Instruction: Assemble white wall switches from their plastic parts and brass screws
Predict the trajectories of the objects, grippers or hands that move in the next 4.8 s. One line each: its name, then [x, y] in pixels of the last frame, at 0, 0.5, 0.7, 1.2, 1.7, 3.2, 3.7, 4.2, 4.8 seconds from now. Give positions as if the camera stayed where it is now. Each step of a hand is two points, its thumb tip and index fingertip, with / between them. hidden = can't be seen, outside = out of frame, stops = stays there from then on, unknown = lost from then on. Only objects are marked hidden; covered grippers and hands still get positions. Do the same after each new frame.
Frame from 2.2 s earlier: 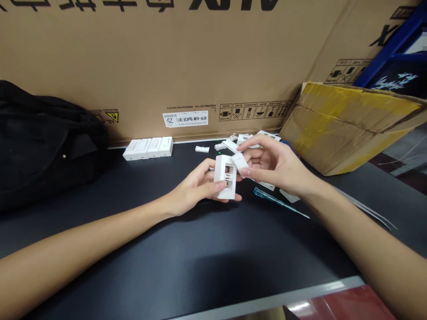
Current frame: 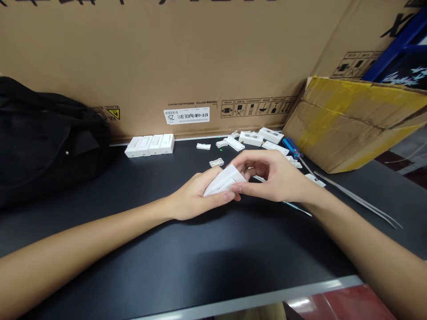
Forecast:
white switch housing: [224, 182] [225, 182] [224, 185] [224, 183] [224, 184] [220, 171] [220, 172] [221, 173] [222, 180]
white switch rocker: [225, 181] [227, 181] [226, 184] [226, 182] [226, 181] [222, 170] [222, 171] [223, 172] [223, 180]
tiny green indicator piece: hidden hidden [261, 162] [261, 162] hidden [231, 171] [231, 170] [232, 175] [233, 181]
left hand: [236, 196]/[233, 188] [235, 193]/[234, 188] [234, 195]/[231, 186] [234, 186]/[231, 181] [236, 188]/[232, 181] [233, 181]/[232, 164] [237, 185]/[234, 167] [236, 185]/[234, 167] [235, 189]/[238, 177]
right hand: [230, 195]/[231, 177] [233, 191]/[235, 177] [256, 154]/[256, 156] [276, 159]/[269, 156] [266, 162]/[259, 158] [234, 173]/[239, 169] [234, 171]/[238, 168] [232, 174]/[241, 162] [233, 185]/[229, 169]

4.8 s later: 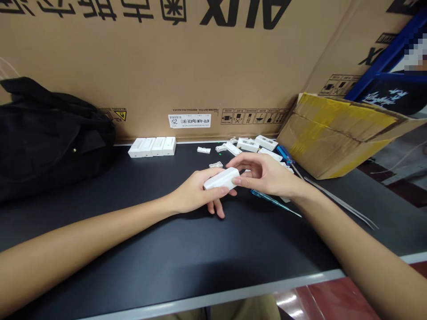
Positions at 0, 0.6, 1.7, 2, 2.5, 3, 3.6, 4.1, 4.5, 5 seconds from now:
white switch housing: [222, 180] [223, 183] [224, 187] [223, 187] [226, 186] [260, 148] [225, 176] [221, 175] stops
white switch rocker: [223, 180] [224, 183] [224, 187] [224, 187] [226, 187] [261, 144] [227, 172] hidden hidden hidden
tiny green indicator piece: [233, 181] [233, 185] hidden hidden [235, 188] [272, 146] hidden hidden hidden hidden
white switch back plate: hidden hidden hidden hidden hidden [218, 186] [212, 176] [212, 173] stops
left hand: [234, 189]/[236, 179] [234, 190]/[235, 184] [234, 196]/[231, 191] [234, 197]/[231, 192] [237, 190]/[228, 188] [210, 188]/[209, 170] [213, 187]/[213, 172] [212, 187]/[214, 169] [213, 189]/[217, 170] [213, 186]/[217, 175]
right hand: [233, 185]/[229, 171] [234, 190]/[224, 175] [238, 196]/[229, 183] [237, 197]/[228, 183] [232, 200]/[225, 178] [250, 154]/[257, 147] [228, 184]/[232, 175] [225, 185]/[221, 178] [223, 184]/[217, 175] [221, 185]/[218, 177]

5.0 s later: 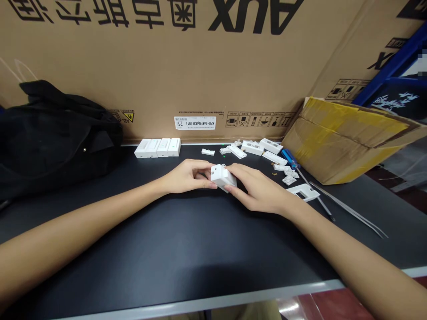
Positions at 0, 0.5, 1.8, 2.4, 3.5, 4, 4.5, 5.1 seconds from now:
white switch housing: [223, 177] [224, 178] [227, 175] [230, 169] [230, 174] [230, 172] [229, 171] [195, 174]
white switch rocker: hidden hidden hidden [230, 165] [230, 172] [229, 172] [228, 172] [195, 172]
left hand: [217, 188]/[221, 177] [216, 187]/[224, 165] [223, 181]/[226, 165] [219, 175]/[221, 160] [218, 176]/[223, 164] [217, 174]/[222, 162] [217, 173]/[222, 161] [202, 158]/[201, 165]
right hand: [225, 187]/[221, 179] [221, 191]/[224, 185] [230, 182]/[228, 178] [231, 173]/[230, 165] [237, 172]/[251, 186] [235, 169]/[248, 184] [233, 171]/[246, 182] [231, 174]/[236, 174]

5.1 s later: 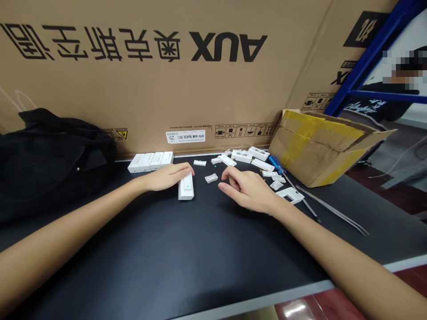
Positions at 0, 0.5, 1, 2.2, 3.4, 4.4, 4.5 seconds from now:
white switch housing: [186, 186] [191, 184] [182, 175] hidden [178, 159] stops
white switch housing with open slots: [242, 156] [242, 156] [242, 156] [242, 156] [242, 158] [194, 197] [195, 197]
white switch housing with open slots: [258, 154] [258, 154] [258, 154] [261, 154] [269, 142] [229, 174] [228, 175]
left hand: [192, 170]/[193, 177] [201, 181]/[194, 166] [184, 179]/[191, 162] unknown
right hand: [218, 184]/[225, 183] [220, 182]/[227, 186] [220, 183]/[230, 190] [258, 164]/[257, 154] [274, 153]/[266, 143] [236, 173]/[234, 181] [235, 174]/[233, 182]

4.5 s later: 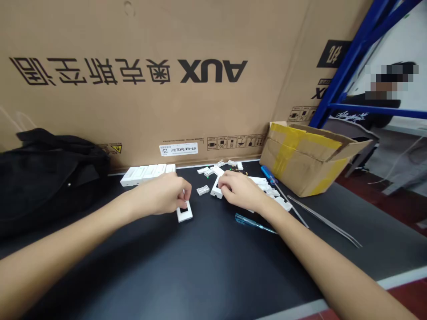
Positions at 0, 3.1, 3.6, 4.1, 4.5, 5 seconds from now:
white switch housing with open slots: [184, 210] [195, 207] [194, 211] [195, 209] [192, 209] [190, 191]
white switch housing with open slots: [218, 187] [214, 189] [214, 189] [214, 189] [220, 190] [199, 221]
teal translucent screwdriver: [254, 224] hidden hidden [231, 221] [241, 220] [241, 220]
left hand: [181, 203]/[182, 205] [196, 201]/[199, 202] [197, 206]/[196, 202] [188, 200]/[191, 200] [183, 199]/[183, 198] [183, 187]/[184, 187]

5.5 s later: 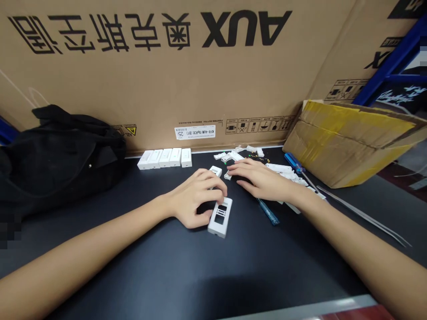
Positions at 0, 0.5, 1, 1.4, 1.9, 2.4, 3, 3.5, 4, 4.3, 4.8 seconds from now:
white switch housing with open slots: [214, 172] [214, 172] [210, 179] [216, 180] [219, 181] [219, 179] [218, 181] [214, 179] [214, 179] [214, 180] [217, 181]
white switch housing with open slots: [220, 217] [225, 211] [231, 210] stops
small white terminal block: [228, 175] [236, 183] [239, 183] [239, 184] [242, 190] stops
white switch rocker: [220, 156] [220, 156] [220, 156] [220, 156] [220, 156] [220, 156] [220, 156] [217, 156] [224, 150] [238, 159] [224, 174]
left hand: [208, 210]/[219, 207] [213, 215]/[217, 214] [214, 184]/[210, 177] [218, 188]/[214, 179] [219, 186]/[219, 181] [217, 185]/[217, 183] [219, 190]/[223, 182] [215, 227]/[245, 226] unknown
right hand: [238, 181]/[227, 176] [234, 190]/[234, 181] [236, 189]/[234, 184] [235, 191]/[232, 182] [242, 169]/[240, 172] [248, 168]/[253, 173] [232, 162]/[230, 161] [224, 157]/[217, 154] [226, 156]/[223, 151] [240, 163]/[241, 156] [231, 176]/[230, 174]

